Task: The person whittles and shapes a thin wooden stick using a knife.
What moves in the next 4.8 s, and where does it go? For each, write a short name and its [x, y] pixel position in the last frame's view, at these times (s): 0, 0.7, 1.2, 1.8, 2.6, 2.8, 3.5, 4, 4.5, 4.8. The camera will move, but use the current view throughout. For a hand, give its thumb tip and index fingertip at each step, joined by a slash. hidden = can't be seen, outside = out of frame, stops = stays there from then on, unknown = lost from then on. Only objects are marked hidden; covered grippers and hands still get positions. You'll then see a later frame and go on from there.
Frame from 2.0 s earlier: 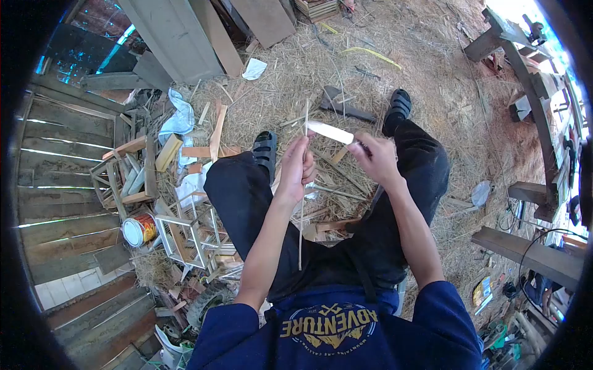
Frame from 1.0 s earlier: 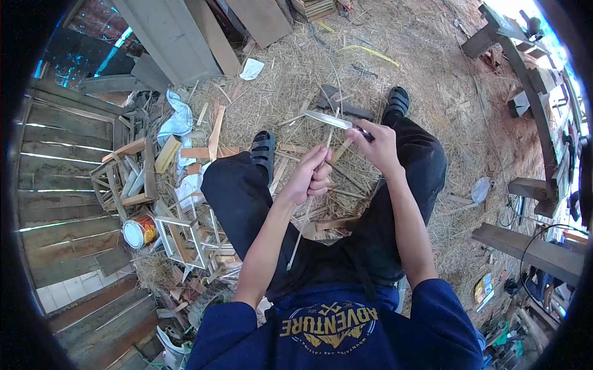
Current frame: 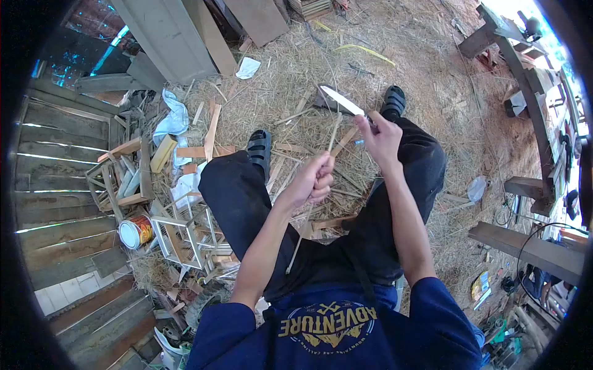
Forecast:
knife with steel blade and dark handle: [351, 107] [358, 100] [325, 149] [316, 149] [320, 151] [323, 149] [348, 129] [360, 125] [321, 133] [311, 142]
thin wooden stick: [316, 191] [319, 191] [311, 190] [315, 177] [317, 174] [318, 176] [305, 191] [293, 184] [306, 182] [303, 180]
left hand: [325, 150]/[319, 174] [326, 150]/[321, 173] [321, 151]/[327, 166] [319, 149]/[323, 156] [324, 153]/[329, 156] [326, 151]/[331, 158] [319, 156]/[322, 161] [296, 143]/[300, 157] [305, 138]/[312, 155] [305, 139]/[313, 151]
right hand: [356, 122]/[366, 123] [356, 115]/[370, 122] [334, 157]/[349, 152] [326, 158]/[338, 152] [330, 160]/[344, 150] [332, 158]/[348, 147] [354, 137]/[366, 129] [368, 135]/[376, 134] [331, 141]/[336, 137] [320, 149]/[325, 143]

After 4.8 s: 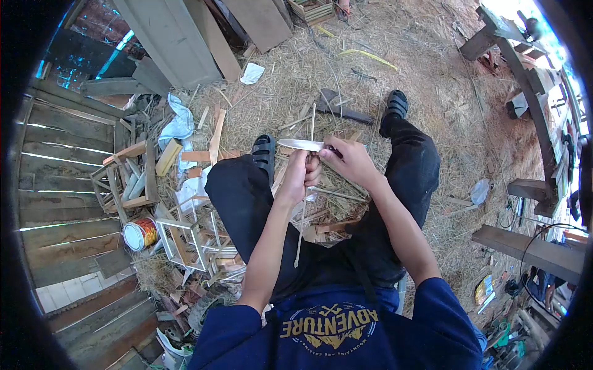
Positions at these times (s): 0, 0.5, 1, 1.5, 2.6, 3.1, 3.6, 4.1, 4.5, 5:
knife with steel blade and dark handle: [313, 146] [349, 118] [314, 143] [318, 157] [318, 160] [328, 147] [339, 119] [331, 137] [328, 130] [315, 133]
thin wooden stick: [306, 183] [324, 197] [306, 182] [311, 188] [314, 188] [312, 190] [297, 194] [302, 195] [305, 168] [311, 168]
left hand: [308, 143]/[315, 155] [336, 170]/[337, 183] [308, 146]/[312, 158] [318, 158]/[323, 168] [320, 160]/[324, 170] [316, 160]/[322, 170] [299, 159]/[303, 172] [300, 155]/[307, 174] [312, 129]/[318, 137] [319, 136]/[324, 141]
right hand: [322, 152]/[328, 147] [355, 127]/[359, 130] [321, 148]/[330, 147] [322, 163]/[330, 161] [321, 167]/[332, 158] [328, 157]/[342, 148] [343, 128]/[357, 125] [336, 148]/[348, 140] [336, 138]/[345, 138] [323, 138]/[331, 137]

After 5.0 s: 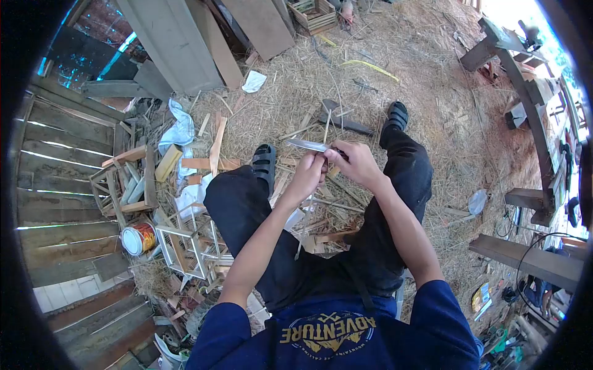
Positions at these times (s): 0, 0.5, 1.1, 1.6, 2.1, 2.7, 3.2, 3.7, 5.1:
knife with steel blade and dark handle: [319, 148] [323, 158] [349, 137] [355, 123] [330, 148] [317, 154] [341, 149] [316, 161] [370, 107]
left hand: [323, 151]/[327, 157] [325, 160]/[329, 166] [333, 168]/[333, 177] [308, 157]/[314, 160] [316, 153]/[322, 155] [313, 156]/[319, 159] [322, 159]/[326, 166] [318, 162]/[323, 163] [323, 159]/[327, 164]
right hand: [326, 154]/[334, 152] [327, 164]/[337, 156] [351, 144]/[362, 142] [358, 130]/[368, 135] [338, 141]/[338, 170] [323, 161]/[336, 160] [343, 155]/[355, 148] [320, 165]/[332, 158] [368, 115]/[380, 117]

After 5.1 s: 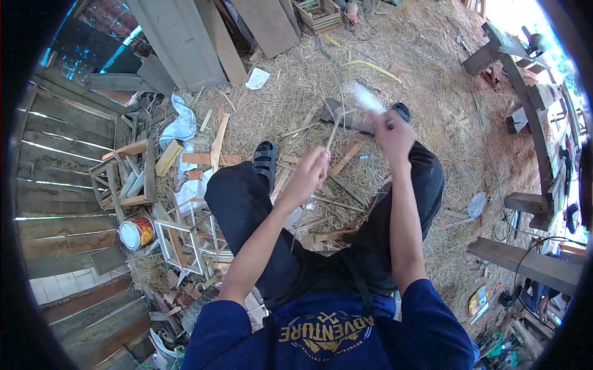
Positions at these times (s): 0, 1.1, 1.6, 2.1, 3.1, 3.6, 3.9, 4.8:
knife with steel blade and dark handle: [374, 105] [316, 138] [323, 150] [395, 100] [317, 138] [327, 139] [382, 98] [374, 104]
thin wooden stick: [315, 182] [309, 163] [316, 175] [310, 190] [306, 161] [310, 164] [305, 179] [320, 165]
left hand: [326, 155]/[330, 160] [320, 141]/[322, 133] [324, 151]/[329, 151] [324, 166]/[326, 174] [317, 144]/[322, 141] [319, 148]/[323, 149] [321, 159]/[326, 151] [334, 148]/[340, 142]
right hand: [372, 113]/[384, 116] [323, 147]/[335, 141] [330, 160]/[338, 146] [393, 111]/[398, 113] [323, 147]/[334, 141] [335, 146]/[343, 137] [380, 107]/[386, 114] [362, 117]/[361, 120]

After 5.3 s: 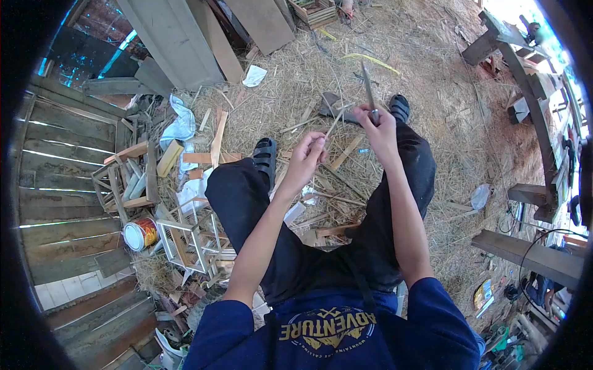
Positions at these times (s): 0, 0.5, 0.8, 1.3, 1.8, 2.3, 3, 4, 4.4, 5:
knife with steel blade and dark handle: [371, 96] [359, 114] [342, 122] [324, 124] [323, 118] [328, 120] [316, 132] [351, 108] [354, 104] [309, 132]
thin wooden stick: [313, 161] [342, 144] [333, 136] [299, 106] [291, 91] [299, 74] [335, 69] [336, 95] [335, 92] [318, 72]
left hand: [323, 140]/[328, 141] [341, 150]/[342, 146] [327, 144]/[329, 139] [308, 128]/[306, 115] [311, 128]/[320, 128] [307, 129]/[311, 132] [319, 134]/[326, 137] [316, 161]/[319, 164] [314, 162]/[317, 167] [312, 139]/[318, 138]
right hand: [357, 108]/[359, 114] [349, 117]/[357, 124] [344, 129]/[355, 131] [319, 140]/[325, 150] [318, 132]/[316, 137] [325, 131]/[334, 129] [325, 140]/[332, 130] [358, 118]/[365, 112] [357, 114]/[363, 112] [317, 140]/[324, 131]

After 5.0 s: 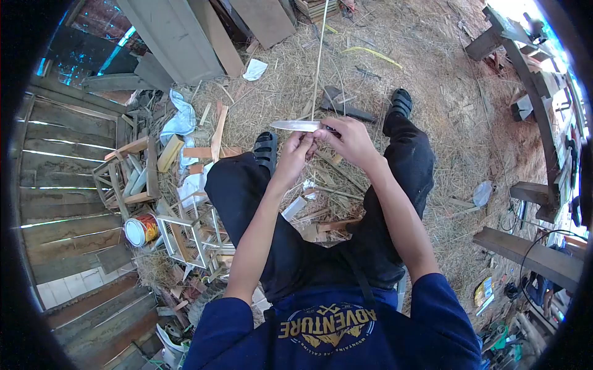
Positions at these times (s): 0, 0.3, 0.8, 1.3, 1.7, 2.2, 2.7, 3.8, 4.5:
knife with steel blade and dark handle: [309, 127] [310, 130] [319, 128] [348, 103] [337, 110] [330, 117] [318, 127] [338, 107] [331, 121]
thin wooden stick: [319, 65] [326, 67] [327, 81] [329, 100] [319, 105] [312, 113] [311, 108] [308, 150] [310, 161]
left hand: [312, 133]/[319, 133] [313, 135]/[319, 135] [307, 144]/[313, 144] [313, 166]/[313, 171] [315, 162]/[318, 163] [312, 131]/[319, 125] [308, 134]/[316, 132] [307, 141]/[320, 136] [312, 133]/[321, 134]
right hand: [317, 134]/[324, 125] [319, 138]/[326, 130] [327, 137]/[335, 122] [355, 112]/[365, 106] [343, 120]/[353, 110] [337, 126]/[348, 117] [325, 137]/[335, 124] [344, 116]/[355, 110] [334, 131]/[347, 127]

